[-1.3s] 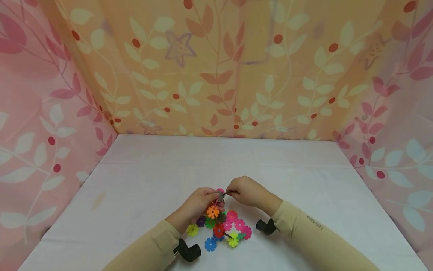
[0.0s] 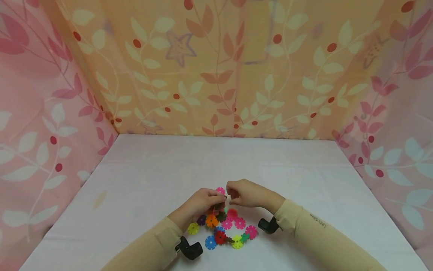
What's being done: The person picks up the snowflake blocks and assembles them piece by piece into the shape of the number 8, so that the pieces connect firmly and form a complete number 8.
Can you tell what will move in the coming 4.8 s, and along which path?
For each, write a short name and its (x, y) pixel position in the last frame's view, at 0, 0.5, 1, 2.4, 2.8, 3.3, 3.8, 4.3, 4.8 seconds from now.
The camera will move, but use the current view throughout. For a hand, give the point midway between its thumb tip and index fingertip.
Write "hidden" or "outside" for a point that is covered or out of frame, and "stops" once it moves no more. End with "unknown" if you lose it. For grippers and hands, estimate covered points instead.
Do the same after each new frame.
pink snowflake block: (232, 215) (232, 208) (228, 185) (226, 193) (231, 195) (229, 199) stops
orange snowflake block: hidden hidden (235, 209) (235, 209) (235, 209) (235, 208) (229, 191) stops
right hand: (228, 204) (230, 212) (228, 190) (228, 194) (233, 196) (232, 211) (228, 195) stops

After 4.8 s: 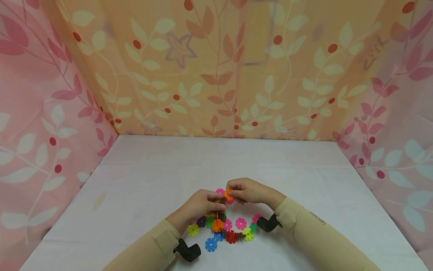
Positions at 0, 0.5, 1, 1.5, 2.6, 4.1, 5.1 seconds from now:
multicolored snowflake block chain: (225, 231) (223, 230) (224, 231) (224, 231) (225, 231) (228, 232) (224, 240)
orange snowflake block: (229, 194) (229, 193) (229, 194) (229, 193) (225, 195) (220, 194) (218, 203)
pink snowflake block: (241, 224) (241, 224) (241, 224) (241, 224) (241, 224) (230, 192) (223, 196)

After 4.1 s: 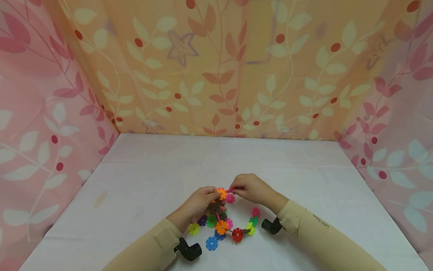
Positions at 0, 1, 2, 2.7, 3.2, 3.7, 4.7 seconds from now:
multicolored snowflake block chain: (229, 231) (225, 239) (223, 235) (223, 232) stops
orange snowflake block: (221, 193) (219, 202) (209, 202) (214, 195) stops
pink snowflake block: (231, 191) (224, 195) (216, 198) (221, 191) stops
brown snowflake block: (223, 215) (223, 215) (222, 214) (230, 203) (226, 206) (225, 214) (233, 211)
left hand: (221, 198) (222, 202) (215, 196) (216, 193) (217, 191) stops
right hand: (229, 194) (223, 199) (221, 219) (232, 205) (226, 212) (227, 217) (235, 215)

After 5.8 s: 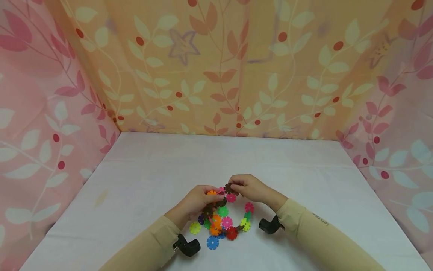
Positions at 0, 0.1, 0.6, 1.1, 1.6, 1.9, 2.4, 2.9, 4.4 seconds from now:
multicolored snowflake block chain: (221, 231) (221, 231) (220, 232) (220, 234) (218, 231) (218, 233) (222, 237) (225, 236) (216, 242)
pink snowflake block: (231, 197) (231, 197) (231, 197) (231, 197) (231, 197) (230, 196) (225, 188) (224, 189) (231, 190)
orange snowflake block: (212, 195) (212, 195) (213, 196) (214, 197) (211, 204) (209, 204) (209, 206) (211, 206) (201, 212)
pink snowflake block: (220, 191) (220, 191) (220, 193) (220, 195) (215, 194) (213, 197) (213, 199) (214, 199) (205, 205)
brown snowflake block: (229, 188) (230, 186) (228, 189) (226, 192) (220, 189) (215, 191) (215, 193) (216, 192) (210, 198)
left hand: (223, 197) (223, 197) (223, 199) (225, 202) (219, 196) (217, 194) (215, 194) (216, 193) (211, 199)

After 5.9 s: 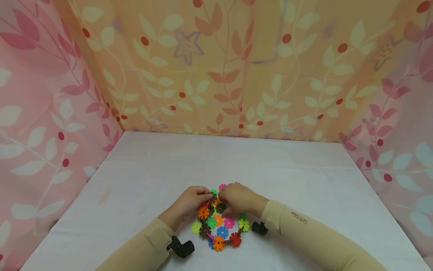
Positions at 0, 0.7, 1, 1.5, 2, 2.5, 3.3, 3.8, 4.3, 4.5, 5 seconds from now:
multicolored snowflake block chain: (219, 242) (221, 243) (224, 241) (226, 241) (225, 243) (231, 239) (229, 238) (232, 238) (234, 238) stops
orange snowflake block: (204, 212) (204, 212) (206, 212) (207, 212) (207, 214) (211, 215) (208, 216) (211, 216) (214, 218) stops
pink snowflake block: (208, 204) (209, 204) (209, 204) (210, 204) (211, 206) (214, 206) (210, 207) (212, 207) (214, 209) stops
green snowflake block: (221, 205) (220, 193) (220, 194) (220, 193) (218, 196) (221, 194) stops
brown snowflake block: (224, 199) (224, 199) (224, 199) (224, 199) (224, 199) (224, 199) (227, 196) (228, 188) stops
left hand: (212, 198) (212, 197) (213, 197) (213, 197) (214, 199) (216, 197) (220, 197) (221, 197) (223, 198) stops
right hand: (223, 212) (222, 199) (222, 198) (222, 195) (219, 200) (227, 191) (226, 199) (226, 190) stops

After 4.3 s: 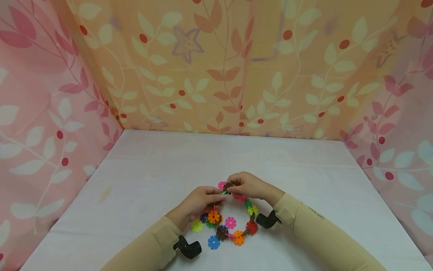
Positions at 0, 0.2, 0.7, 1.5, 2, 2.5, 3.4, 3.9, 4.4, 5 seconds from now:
orange snowflake block: (214, 217) (214, 217) (217, 218) (216, 222) (215, 225) (215, 228) (218, 226) (219, 226) (218, 225) (216, 229)
pink snowflake block: (214, 208) (215, 208) (217, 209) (215, 213) (215, 215) (214, 218) (216, 216) (216, 216) (215, 215) (214, 219)
green snowflake block: (224, 193) (225, 193) (224, 193) (221, 196) (219, 201) stops
brown snowflake block: (228, 188) (228, 189) (228, 189) (223, 192) (224, 194) (222, 197) (221, 196) (223, 196) (223, 195) (222, 198)
right hand: (226, 191) (227, 192) (227, 192) (234, 183) (234, 197) (233, 192) (230, 196) (230, 196) (229, 195) (239, 200)

